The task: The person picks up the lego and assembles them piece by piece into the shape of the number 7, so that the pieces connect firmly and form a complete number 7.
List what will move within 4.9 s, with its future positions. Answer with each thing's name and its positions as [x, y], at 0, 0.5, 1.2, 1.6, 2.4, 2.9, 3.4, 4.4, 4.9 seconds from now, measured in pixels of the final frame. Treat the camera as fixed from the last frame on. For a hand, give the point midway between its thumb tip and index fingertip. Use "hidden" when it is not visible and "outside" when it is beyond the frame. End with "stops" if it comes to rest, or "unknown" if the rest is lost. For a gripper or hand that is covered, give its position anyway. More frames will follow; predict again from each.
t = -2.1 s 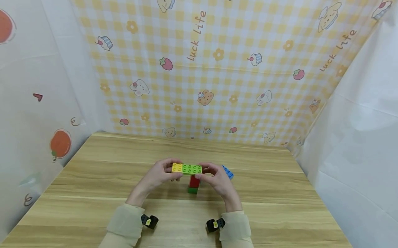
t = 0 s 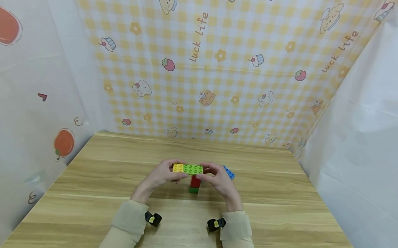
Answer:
long blue lego brick: [229, 173] [229, 173] [229, 173] [229, 173] [226, 173] [226, 172] [227, 171] [209, 157] [191, 159]
right hand: [195, 172] [195, 172] [212, 163] [221, 164] [230, 174] [229, 176] [229, 175] [210, 160] [193, 163]

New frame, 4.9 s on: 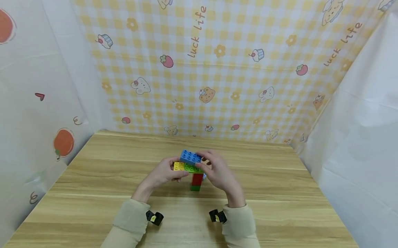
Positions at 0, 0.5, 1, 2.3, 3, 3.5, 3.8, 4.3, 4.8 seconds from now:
yellow lego piece: [178, 166] [177, 169] hidden hidden hidden hidden [179, 173] stops
long blue lego brick: [191, 158] [185, 162] [184, 164] [184, 164] [184, 165] [185, 164] [186, 166] stops
left hand: [186, 170] [186, 171] [185, 171] [186, 172] [187, 171] [186, 169] [183, 162] stops
right hand: [193, 161] [187, 163] [186, 165] [186, 169] stops

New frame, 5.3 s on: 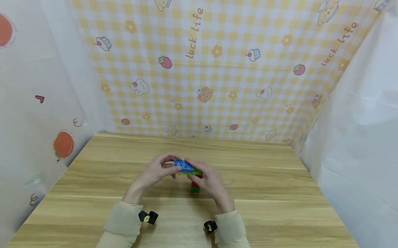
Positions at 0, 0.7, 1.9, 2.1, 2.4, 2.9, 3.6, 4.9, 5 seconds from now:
small light blue lego brick: [204, 174] [204, 174] [204, 174] [204, 174] [204, 174] [204, 174] [205, 175] [209, 159] [208, 158]
right hand: [183, 169] [182, 169] [187, 167] [202, 159] [207, 160] [203, 173] [200, 179] [207, 161] [207, 161]

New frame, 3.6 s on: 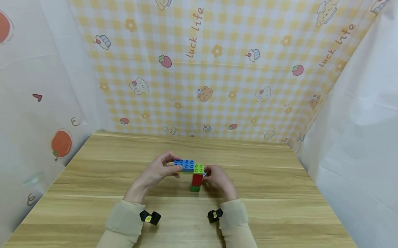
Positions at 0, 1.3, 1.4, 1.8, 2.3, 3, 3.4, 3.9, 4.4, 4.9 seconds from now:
small light blue lego brick: [205, 174] [210, 158] [209, 158] [204, 161] [200, 165] [199, 165] stops
right hand: [199, 179] [207, 161] [207, 160] [202, 164] [199, 167] stops

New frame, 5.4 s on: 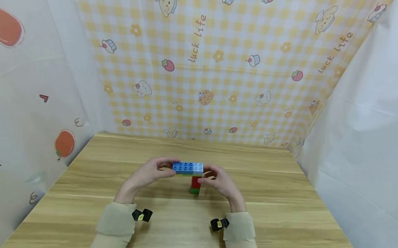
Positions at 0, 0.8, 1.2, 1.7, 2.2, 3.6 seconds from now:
red and green lego stack with lime top: [196, 182] [196, 181] [197, 185] [202, 180] [206, 174] [204, 178]
yellow lego piece: hidden hidden [181, 169] [186, 163] [189, 158] [189, 165]
long blue lego brick: [183, 167] [184, 163] [187, 163] [192, 157] [195, 154] [193, 161]
small light blue lego brick: [198, 168] [198, 165] [201, 165] [205, 159] [206, 155] [205, 163]
left hand: [175, 168] [174, 163] [177, 162] [182, 157] [184, 154] [183, 159]
right hand: [196, 176] [197, 174] [202, 172] [206, 166] [207, 161] [209, 162]

